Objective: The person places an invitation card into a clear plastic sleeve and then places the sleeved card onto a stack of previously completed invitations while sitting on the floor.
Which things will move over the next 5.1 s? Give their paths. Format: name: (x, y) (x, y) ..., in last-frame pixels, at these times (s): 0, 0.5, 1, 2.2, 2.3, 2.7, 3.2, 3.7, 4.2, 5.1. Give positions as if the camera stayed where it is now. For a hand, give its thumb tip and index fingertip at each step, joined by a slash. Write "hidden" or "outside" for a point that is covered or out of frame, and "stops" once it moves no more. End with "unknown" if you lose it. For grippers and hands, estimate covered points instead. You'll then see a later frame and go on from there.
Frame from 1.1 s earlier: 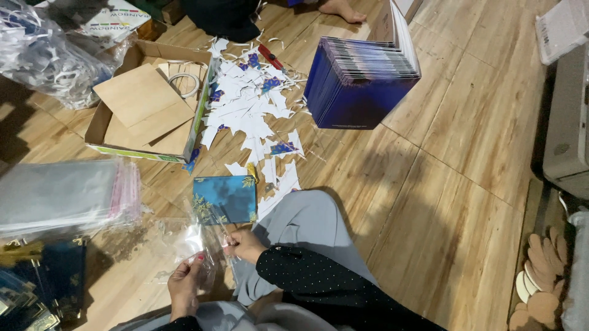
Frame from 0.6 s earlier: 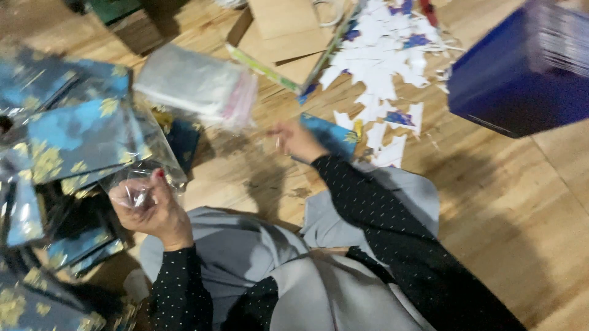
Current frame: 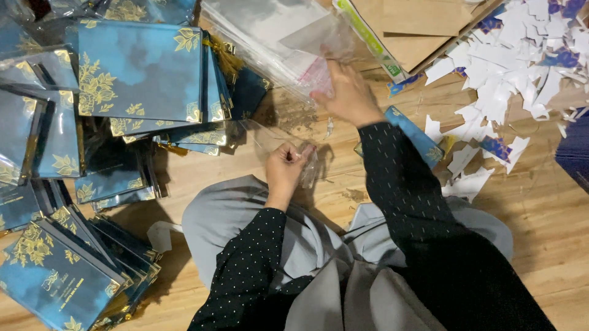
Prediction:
blue invitation card with gold flowers: (412, 138) (412, 138) (412, 138) (385, 153) (387, 156) (457, 186) (480, 212) (405, 259) (374, 149) (416, 227)
clear plastic sleeve: (281, 147) (299, 173) (332, 185) (305, 150) (304, 149) (296, 154) (291, 151) hidden hidden (400, 175)
left hand: (311, 151)/(297, 163) (325, 179)/(315, 182) (340, 193)/(342, 185) (342, 189)/(332, 165) (341, 188)/(332, 164) (326, 184)/(326, 166) (328, 179)/(325, 169) (373, 233)/(375, 228) (329, 156)/(332, 158) (391, 170)/(394, 167)
right hand: (313, 99)/(323, 55) (340, 178)/(338, 168) (343, 197)/(359, 177) (395, 179)/(418, 157) (398, 174)/(413, 159) (462, 167)/(439, 156) (433, 183)/(388, 183) (388, 210)/(351, 229) (445, 194)/(423, 192) (432, 241)/(429, 221)

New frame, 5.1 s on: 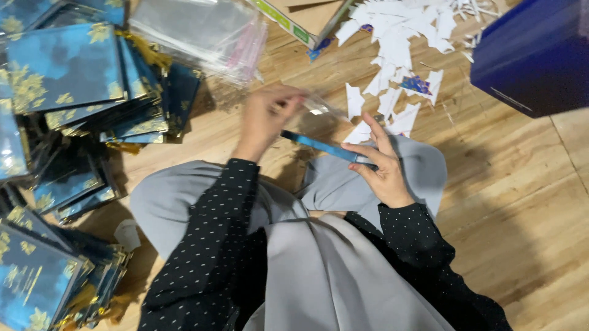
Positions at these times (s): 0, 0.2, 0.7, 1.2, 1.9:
blue invitation card with gold flowers: (324, 148) (346, 154) (346, 199) (320, 186) (310, 150)
clear plastic sleeve: (308, 106) (248, 82) (245, 108) (250, 93) (252, 87)
left hand: (298, 102)/(301, 100) (248, 94)/(259, 77) (281, 130)/(285, 120) (257, 107)/(267, 88) (266, 120)/(263, 112)
right hand: (348, 163)/(344, 145) (379, 155)/(373, 143) (341, 168)/(320, 176) (331, 153)/(318, 163) (335, 133)/(335, 136)

